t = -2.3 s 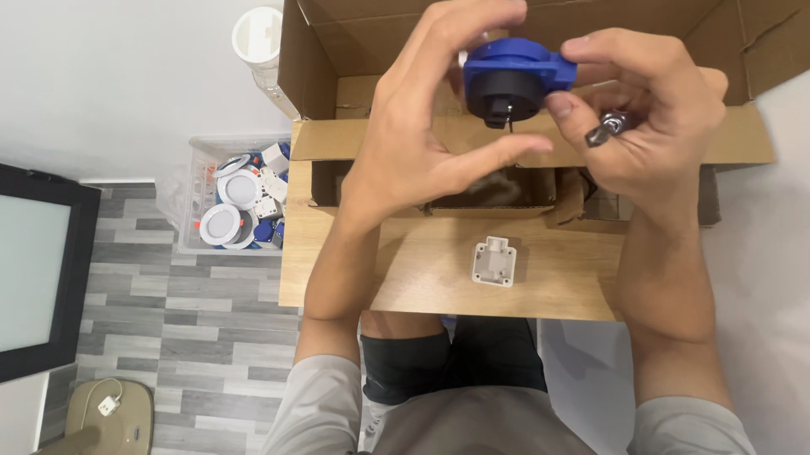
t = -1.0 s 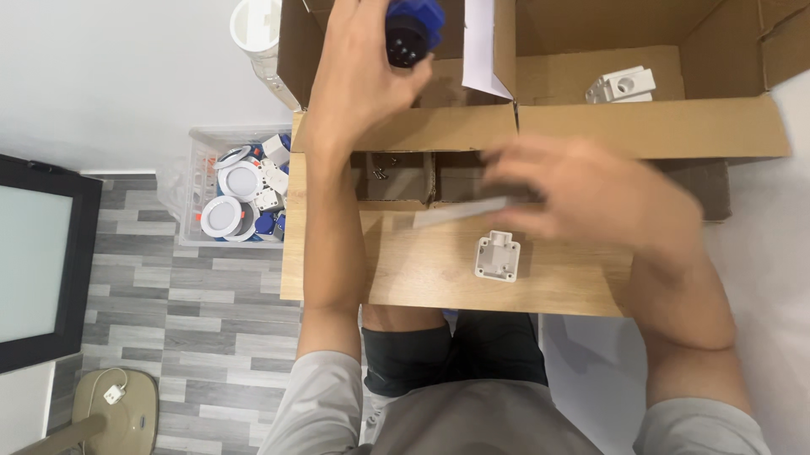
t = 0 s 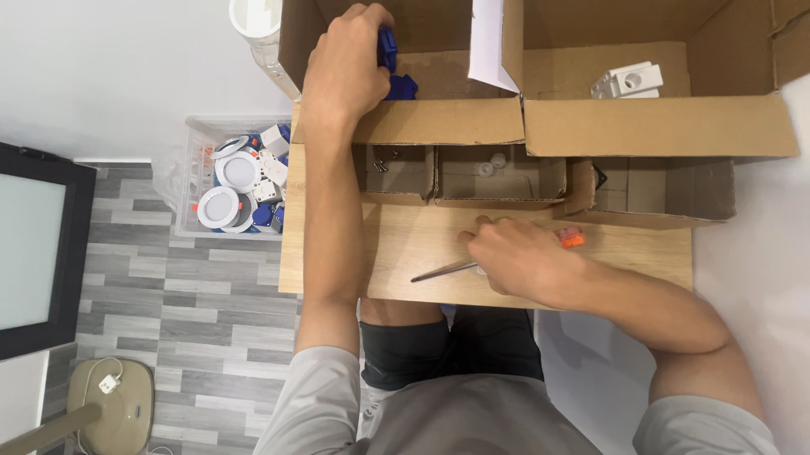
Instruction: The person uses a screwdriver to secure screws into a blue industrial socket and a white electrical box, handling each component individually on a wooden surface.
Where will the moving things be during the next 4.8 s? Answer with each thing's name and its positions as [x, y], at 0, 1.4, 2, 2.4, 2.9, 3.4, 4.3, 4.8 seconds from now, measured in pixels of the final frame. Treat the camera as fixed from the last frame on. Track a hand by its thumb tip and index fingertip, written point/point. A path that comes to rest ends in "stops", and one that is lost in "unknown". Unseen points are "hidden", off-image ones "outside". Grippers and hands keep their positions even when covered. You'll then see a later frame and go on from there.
blue industrial socket with black back: [386, 48] hidden hidden hidden [451, 65] stops
open white electrical box: hidden [553, 135] [553, 143] [561, 146] [576, 146] [589, 124] [592, 134] [593, 134]
orange-handled screwdriver: [500, 259] [686, 199] [718, 175] [725, 176] [737, 170] [670, 145] [659, 162] [658, 162]
left hand: [366, 67]/[386, 27] [555, 198]/[555, 104] [565, 234]/[516, 129] [571, 238]/[521, 135] [592, 216]/[604, 99] [597, 156]/[612, 87] [596, 148]/[614, 98] [593, 143]/[614, 100]
right hand: [508, 258]/[484, 251] [600, 205]/[651, 83] [637, 155]/[636, 89] [642, 157]/[642, 96] [666, 151]/[653, 83] [604, 129]/[613, 24] [593, 139]/[603, 54] [598, 138]/[604, 53]

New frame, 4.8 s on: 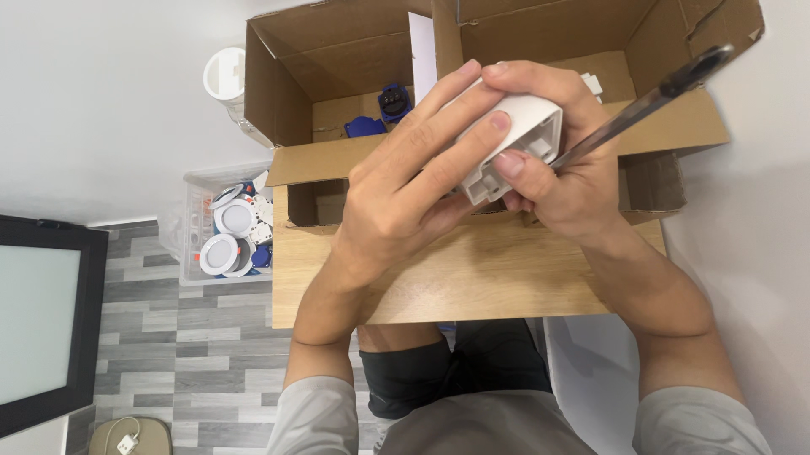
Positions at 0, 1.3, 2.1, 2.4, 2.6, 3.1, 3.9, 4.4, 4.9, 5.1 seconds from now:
open white electrical box: [511, 147] [514, 148] [513, 143] [513, 144] [512, 144] [510, 145] [508, 145] [493, 149] [487, 162] [475, 166]
orange-handled screwdriver: [559, 164] [557, 173] [549, 172] [549, 172] [550, 171] [551, 172] [551, 175] [578, 179] [634, 188] [676, 163]
left hand: [503, 155]/[498, 118] [500, 159]/[509, 122] [495, 151]/[507, 118] [497, 153]/[506, 117] [501, 154]/[507, 115] [500, 168]/[502, 118] [503, 173]/[502, 120] [490, 178]/[487, 119] [490, 204]/[472, 125] [485, 212]/[459, 130]
right hand: [503, 150]/[498, 78] [508, 160]/[502, 82] [498, 164]/[497, 74] [497, 163]/[494, 74] [497, 160]/[492, 77] [496, 163]/[489, 71] [490, 163]/[489, 71] [515, 171]/[485, 60] [557, 189]/[499, 70] [577, 160]/[517, 91]

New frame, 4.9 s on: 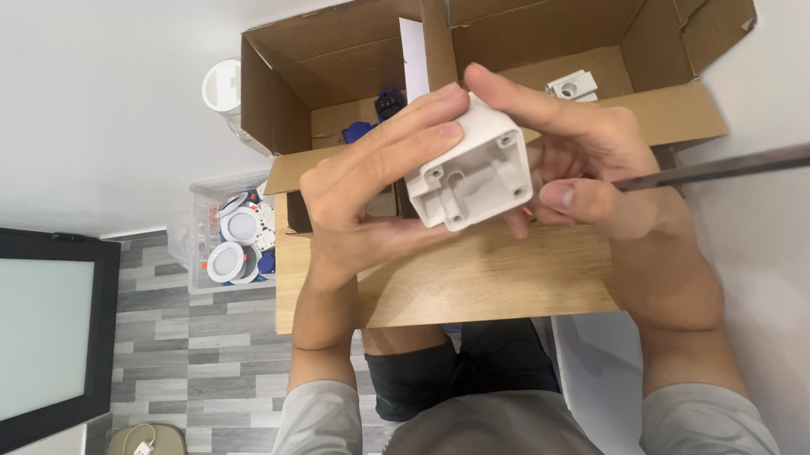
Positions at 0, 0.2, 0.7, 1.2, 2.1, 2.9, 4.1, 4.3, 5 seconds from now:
open white electrical box: [471, 166] [458, 170] [447, 165] [447, 170] [471, 159] [470, 160] [469, 158] stops
orange-handled screwdriver: [618, 186] [658, 160] [618, 142] [608, 152] [588, 155] [578, 158] [579, 153] [581, 152] [586, 143]
left hand: [476, 206]/[452, 130] [471, 215]/[439, 136] [461, 209]/[423, 131] [456, 219]/[427, 141] [485, 185]/[472, 149] [485, 191]/[473, 150] [478, 188]/[473, 150] [476, 184]/[471, 147] [477, 174]/[474, 147]
right hand: [541, 190]/[481, 74] [559, 161]/[500, 93] [559, 140]/[537, 136] [542, 166]/[538, 151] [518, 146]/[518, 114] [519, 145]/[521, 124] [522, 139]/[523, 127] [522, 141]/[521, 126] [525, 133]/[524, 130]

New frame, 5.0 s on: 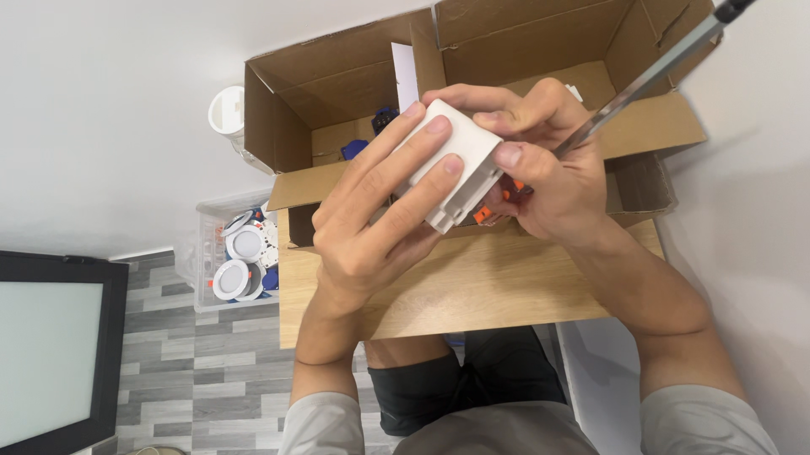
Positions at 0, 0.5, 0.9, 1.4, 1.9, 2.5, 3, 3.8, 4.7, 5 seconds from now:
open white electrical box: [453, 164] [447, 166] [428, 170] [432, 173] [446, 170] [462, 165] [462, 165] [457, 152] [509, 86] [497, 117]
orange-handled screwdriver: [559, 152] [555, 157] [579, 133] [573, 154] [537, 182] [521, 182] [519, 179] hidden [620, 48] [643, 57]
left hand: [461, 184]/[456, 159] [460, 196]/[445, 159] [429, 210]/[383, 146] [435, 202]/[413, 134] [467, 193]/[432, 139] [469, 172]/[459, 145] [465, 170]/[458, 145] [483, 174]/[452, 121] [476, 115]/[515, 68] [475, 138]/[486, 117]
right hand: [503, 145]/[503, 142] [501, 151]/[493, 140] [514, 128]/[502, 124] [506, 137]/[479, 102] [472, 183]/[460, 120] [454, 186]/[471, 117] [459, 181]/[469, 120] [499, 142]/[470, 101] [562, 37]/[578, 24] [577, 29]/[618, 60]

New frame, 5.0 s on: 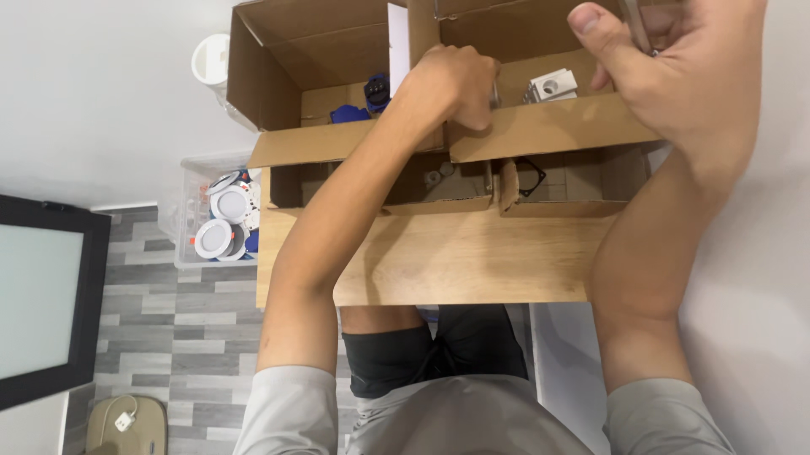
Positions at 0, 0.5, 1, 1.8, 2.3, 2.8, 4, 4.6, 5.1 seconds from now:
open white electrical box: [494, 91] [472, 110] [472, 110] [472, 110] [472, 110] [472, 110] [472, 110] hidden hidden
orange-handled screwdriver: [640, 35] [554, 156] [504, 227] [517, 256] [523, 254] [529, 249] stops
white box with blue socket lid: hidden hidden hidden hidden [228, 246] [283, 270] [419, 281] [420, 286] [419, 288]
right hand: outside/[616, 36] [637, 98]/[664, 109] [518, 230]/[496, 222] [505, 254]/[490, 258] [511, 252]/[502, 249] [477, 285]/[475, 268] [424, 301]/[428, 268] stops

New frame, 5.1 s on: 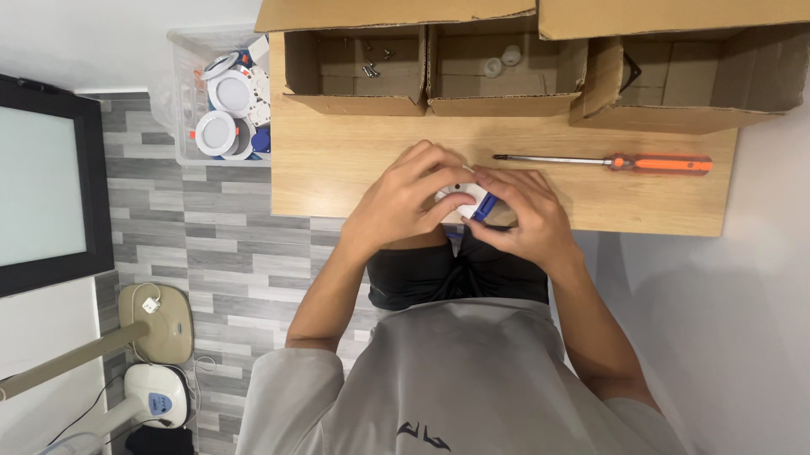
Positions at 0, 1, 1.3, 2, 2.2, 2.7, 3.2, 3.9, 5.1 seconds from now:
orange-handled screwdriver: [604, 162] [604, 162] [604, 162] [604, 162] [604, 162] [604, 162] [604, 162] [607, 210] [580, 217]
white box with blue socket lid: [466, 201] [467, 196] [466, 195] [466, 195] [466, 194] [466, 194] [473, 201] [455, 168] [455, 170]
small white cable gland cap: [457, 187] [449, 134] [428, 110] [461, 69] [470, 58] [482, 60] stops
left hand: [475, 195]/[479, 179] [455, 143]/[463, 142] [415, 108]/[452, 99] [476, 76]/[487, 68] [468, 72]/[481, 74] [487, 92]/[467, 88] [501, 232]/[496, 198] [475, 188]/[478, 159] [474, 190]/[477, 160]
right hand: [466, 215]/[476, 178] [466, 216]/[476, 179] [466, 215]/[478, 180] [465, 215]/[478, 179] [465, 215]/[477, 178] [465, 215]/[478, 178] [620, 178]/[633, 161] [659, 226]/[672, 216] [612, 235]/[627, 226]

